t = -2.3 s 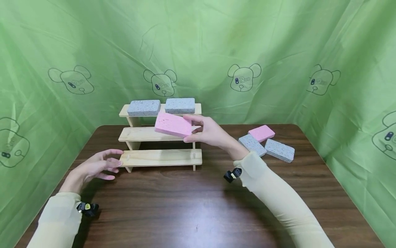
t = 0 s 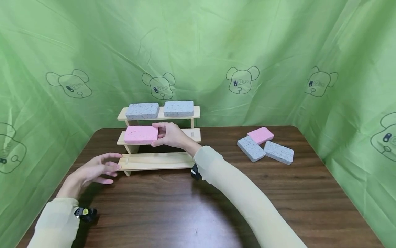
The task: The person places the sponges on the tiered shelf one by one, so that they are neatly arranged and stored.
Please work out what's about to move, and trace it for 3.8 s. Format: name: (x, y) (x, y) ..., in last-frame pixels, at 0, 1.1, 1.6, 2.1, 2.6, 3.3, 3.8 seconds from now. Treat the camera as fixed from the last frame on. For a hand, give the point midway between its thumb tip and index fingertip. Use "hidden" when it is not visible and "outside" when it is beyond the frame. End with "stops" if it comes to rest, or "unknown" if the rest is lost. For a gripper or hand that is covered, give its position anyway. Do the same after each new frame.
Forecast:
right hand: (149, 135) (149, 134) (149, 133) (149, 134) (149, 134) (150, 135) (167, 137)

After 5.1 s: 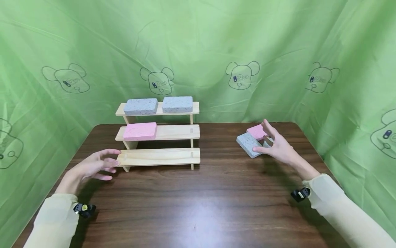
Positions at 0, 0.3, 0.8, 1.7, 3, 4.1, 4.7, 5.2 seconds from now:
blue-gray speckled sponge: (249, 145) (249, 145) (249, 145) (248, 143) (236, 148) (234, 148) (234, 149) (229, 149)
right hand: (259, 134) (258, 135) (254, 135) (251, 142) (241, 150) (242, 150) (242, 150) (238, 149)

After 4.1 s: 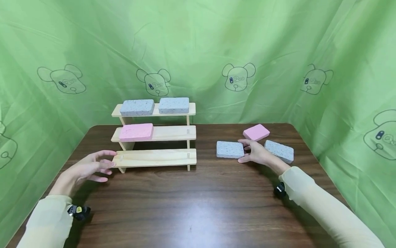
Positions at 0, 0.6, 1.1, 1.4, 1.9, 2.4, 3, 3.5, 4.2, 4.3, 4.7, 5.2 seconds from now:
blue-gray speckled sponge: (230, 149) (230, 150) (226, 150) (220, 142) (208, 122) (191, 119) (176, 119) (174, 120) (175, 129) stops
right hand: (238, 151) (238, 151) (234, 150) (229, 143) (218, 124) (201, 121) (185, 120) (183, 121) (184, 129) stops

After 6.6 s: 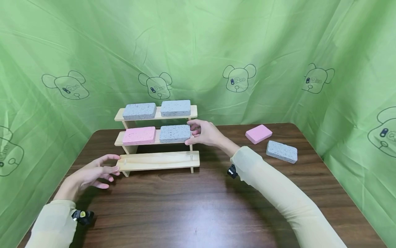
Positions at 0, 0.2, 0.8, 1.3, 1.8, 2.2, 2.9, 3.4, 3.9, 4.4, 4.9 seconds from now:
pink sponge: (259, 134) (259, 134) (259, 134) (259, 134) (259, 134) (259, 134) (259, 134) (253, 135) (245, 134) (234, 138) (233, 139)
right hand: (184, 133) (185, 132) (187, 131) (195, 122) (232, 105) (250, 105) (256, 121) (253, 130) (241, 138) (236, 146) (239, 144)

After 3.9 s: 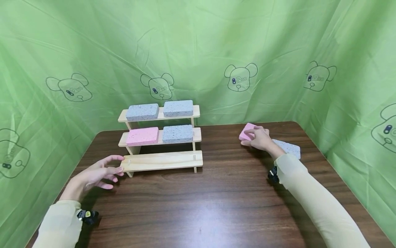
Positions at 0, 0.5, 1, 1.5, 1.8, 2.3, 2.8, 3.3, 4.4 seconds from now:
pink sponge: (248, 133) (237, 137) (236, 138) (237, 138) (237, 138) (235, 138) (234, 139) (234, 139) (231, 137)
right hand: (243, 137) (238, 145) (241, 143) (244, 140) (244, 140) (243, 142) (242, 142) (242, 143) (240, 139)

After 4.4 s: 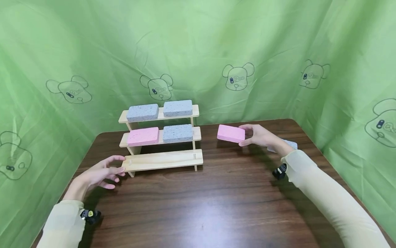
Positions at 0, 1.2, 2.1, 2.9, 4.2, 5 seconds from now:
pink sponge: (231, 134) (205, 122) (167, 121) (148, 143) (141, 161) (142, 163)
right hand: (239, 136) (213, 126) (177, 126) (158, 146) (150, 162) (150, 163)

